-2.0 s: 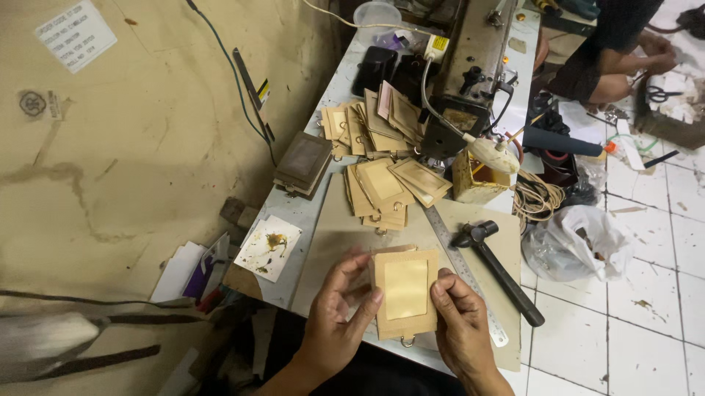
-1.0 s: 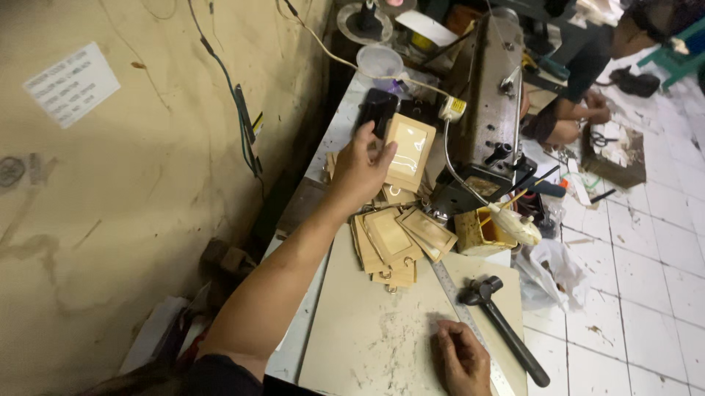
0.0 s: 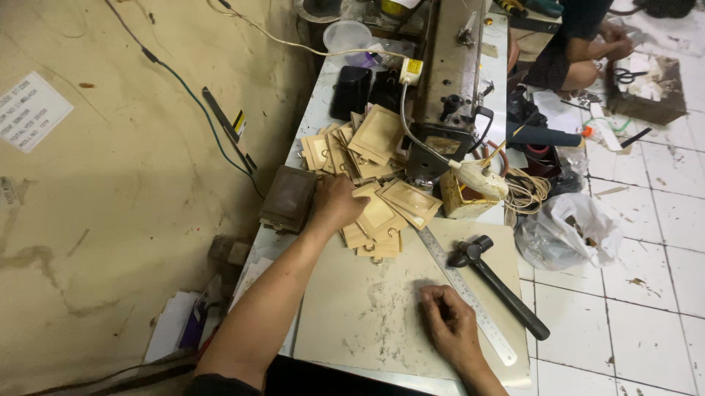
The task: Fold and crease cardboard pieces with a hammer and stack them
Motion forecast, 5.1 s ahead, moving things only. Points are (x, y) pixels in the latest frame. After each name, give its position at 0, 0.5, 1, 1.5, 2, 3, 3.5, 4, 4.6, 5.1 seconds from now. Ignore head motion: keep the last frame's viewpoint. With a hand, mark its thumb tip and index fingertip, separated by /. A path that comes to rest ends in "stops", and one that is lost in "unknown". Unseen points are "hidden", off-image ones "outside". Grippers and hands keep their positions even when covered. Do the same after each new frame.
tan card holder with slotted back: (410, 202) (414, 203) (421, 227) (441, 273) (431, 278) (368, 129) (370, 137) stops
tan folding card holder with white lining: (374, 210) (374, 210) (374, 210) (374, 210) (374, 210) (374, 210) (374, 210) (383, 201) (415, 259) (404, 311)
left hand: (370, 199)/(350, 192) (412, 224)/(407, 207) (410, 233)/(416, 219) (424, 267)/(432, 254) (405, 269)/(421, 258) (363, 144)/(336, 116) (356, 242)/(347, 228) (355, 246)/(352, 235) (367, 267)/(370, 244) (409, 328)/(405, 286)
right hand: (425, 296)/(420, 298) (426, 299)/(421, 300) (433, 301)/(427, 294) (457, 297)/(481, 258) (459, 290)/(455, 279) (419, 286)/(416, 285) (380, 255)/(386, 230) (408, 214)/(400, 209) (468, 273)/(450, 281) (418, 322)/(394, 304)

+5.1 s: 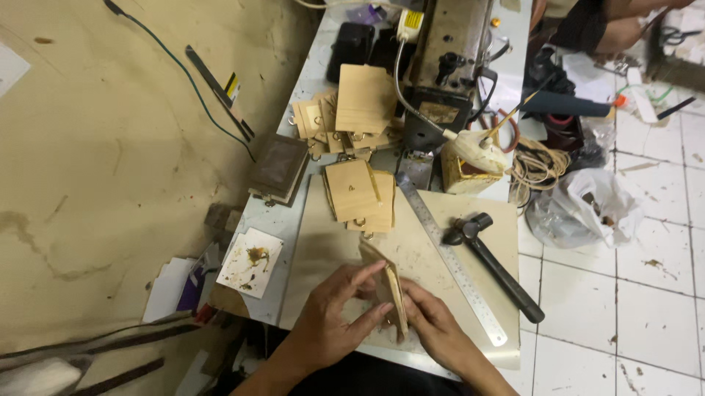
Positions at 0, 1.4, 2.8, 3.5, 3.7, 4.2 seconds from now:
tan folding card holder with white lining: (388, 288) (391, 342) (381, 342) (385, 333) (380, 319) (392, 303)
left hand: (388, 307)/(385, 264) (398, 328)/(395, 305) (385, 328)/(374, 303) (386, 355)/(381, 333) (393, 363)/(379, 329) (394, 324)/(364, 257)
right hand: (401, 300)/(379, 280) (405, 304)/(400, 324) (390, 313)/(384, 319) (385, 315)/(384, 320) (388, 308)/(382, 304) (415, 275)/(405, 266)

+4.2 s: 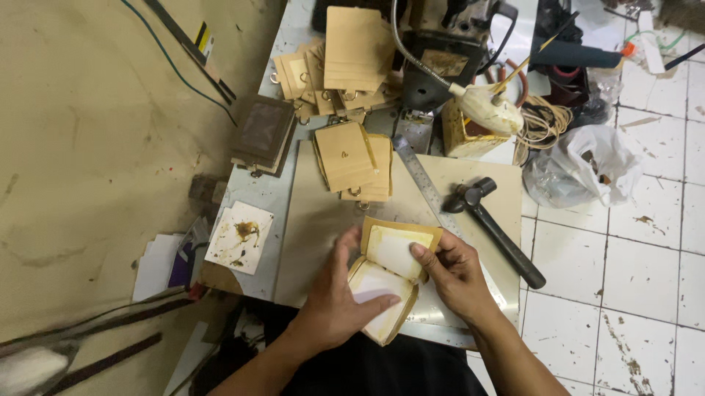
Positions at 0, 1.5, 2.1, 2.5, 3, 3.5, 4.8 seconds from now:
tan folding card holder with white lining: (390, 275) (337, 258) (369, 311) (372, 317) (351, 314) (344, 309) (337, 308)
red-handled scissors: (507, 75) (533, 91) (434, 308) (432, 315) (436, 311) (441, 322) (406, 330)
left hand: (394, 299)/(359, 230) (336, 268)/(353, 251) (362, 318)/(388, 296) (362, 322)/(384, 312) (338, 325)/(363, 309) (328, 315)/(309, 302) (320, 315)/(314, 300)
right hand: (415, 247)/(404, 237) (532, 108)/(540, 112) (447, 329)/(415, 246) (437, 332)/(421, 247) (451, 342)/(416, 297) (454, 350)/(423, 309) (431, 354)/(395, 315)

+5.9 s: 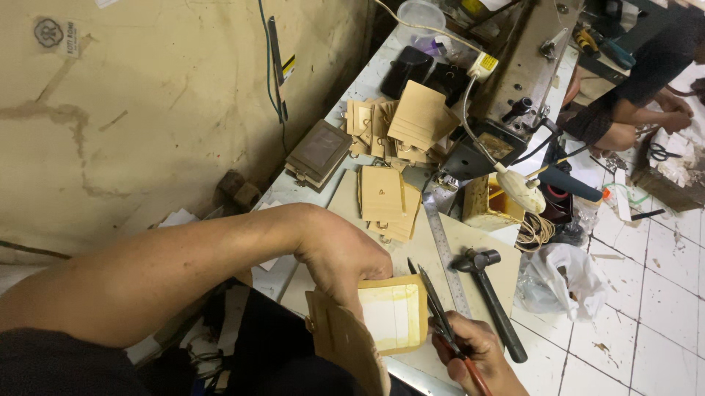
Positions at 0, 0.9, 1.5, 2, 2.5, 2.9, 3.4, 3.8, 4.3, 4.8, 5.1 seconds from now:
tan folding card holder with white lining: (369, 328) (354, 344) (350, 348) (349, 351) (349, 350) (346, 345) (361, 306) (372, 279) (383, 250) stops
red-handled scissors: (447, 333) (465, 352) (467, 351) (473, 348) (473, 344) (474, 341) (515, 334) (518, 350) (590, 283) (569, 235) (558, 210)
left hand: (359, 331)/(347, 316) (344, 339)/(330, 313) (341, 334)/(331, 323) (342, 334)/(337, 326) (346, 337)/(339, 328) (345, 333)/(340, 327) (479, 331)/(501, 296) (479, 293)/(476, 289) (276, 233)/(278, 232) (236, 255)/(235, 250) (369, 252)/(375, 231)
right hand: (455, 366)/(434, 347) (465, 374)/(437, 362) (469, 377)/(438, 358) (467, 380)/(447, 357) (470, 381)/(444, 353) (466, 352)/(450, 355) (532, 352)/(456, 344) (527, 362)/(450, 358) (556, 281)/(568, 299) (516, 188)/(515, 175) (513, 197)/(516, 183)

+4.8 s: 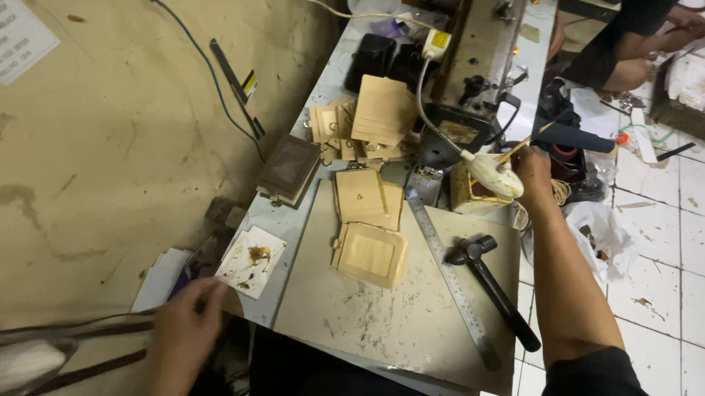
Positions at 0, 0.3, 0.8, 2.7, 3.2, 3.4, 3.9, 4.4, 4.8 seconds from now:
tan folding card holder with white lining: (371, 254) (371, 254) (382, 262) hidden hidden hidden (375, 283) (397, 297) (394, 284)
red-handled scissors: (553, 209) (536, 184) (512, 148) stops
left hand: (222, 289)/(222, 283) (350, 264)/(353, 241) (397, 262)/(401, 252) unknown
right hand: (508, 160)/(506, 147) (505, 171)/(507, 155) (416, 286)/(411, 266) (496, 151)/(501, 147) (558, 159)/(562, 156) (492, 282)/(484, 280) (417, 292)/(424, 299) (421, 280)/(419, 272) (413, 277)/(418, 278)

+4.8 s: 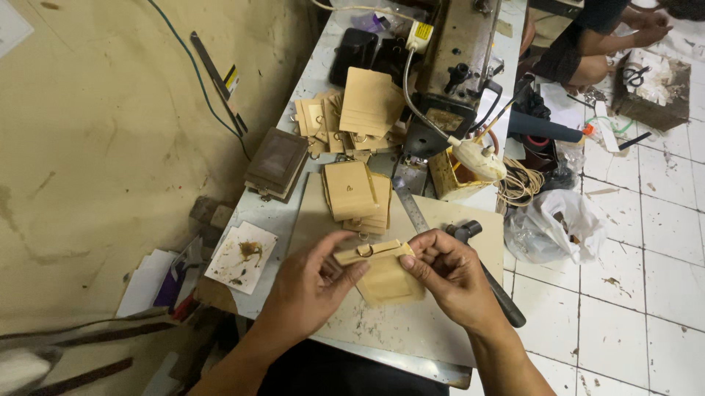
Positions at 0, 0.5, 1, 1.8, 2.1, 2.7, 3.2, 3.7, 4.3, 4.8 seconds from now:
tan folding card holder with white lining: (384, 271) (381, 269) (386, 278) (388, 277) (386, 273) (387, 278) (381, 267) (402, 286) (371, 364) (364, 362)
left hand: (365, 270)/(360, 241) (361, 251)/(359, 230) (363, 247)/(366, 229) (361, 245)/(354, 217) (359, 248)/(354, 222) (361, 254)/(357, 228) (351, 240)/(342, 214) (355, 264)/(343, 212) (345, 360)/(360, 341) (337, 349)/(352, 339)
right hand: (404, 260)/(409, 260) (418, 241)/(410, 235) (422, 233)/(420, 245) (423, 237)/(429, 237) (423, 245)/(417, 233) (409, 252)/(411, 244) (403, 261)/(418, 237) (418, 270)/(416, 252) (378, 353)/(363, 341) (370, 345)/(360, 344)

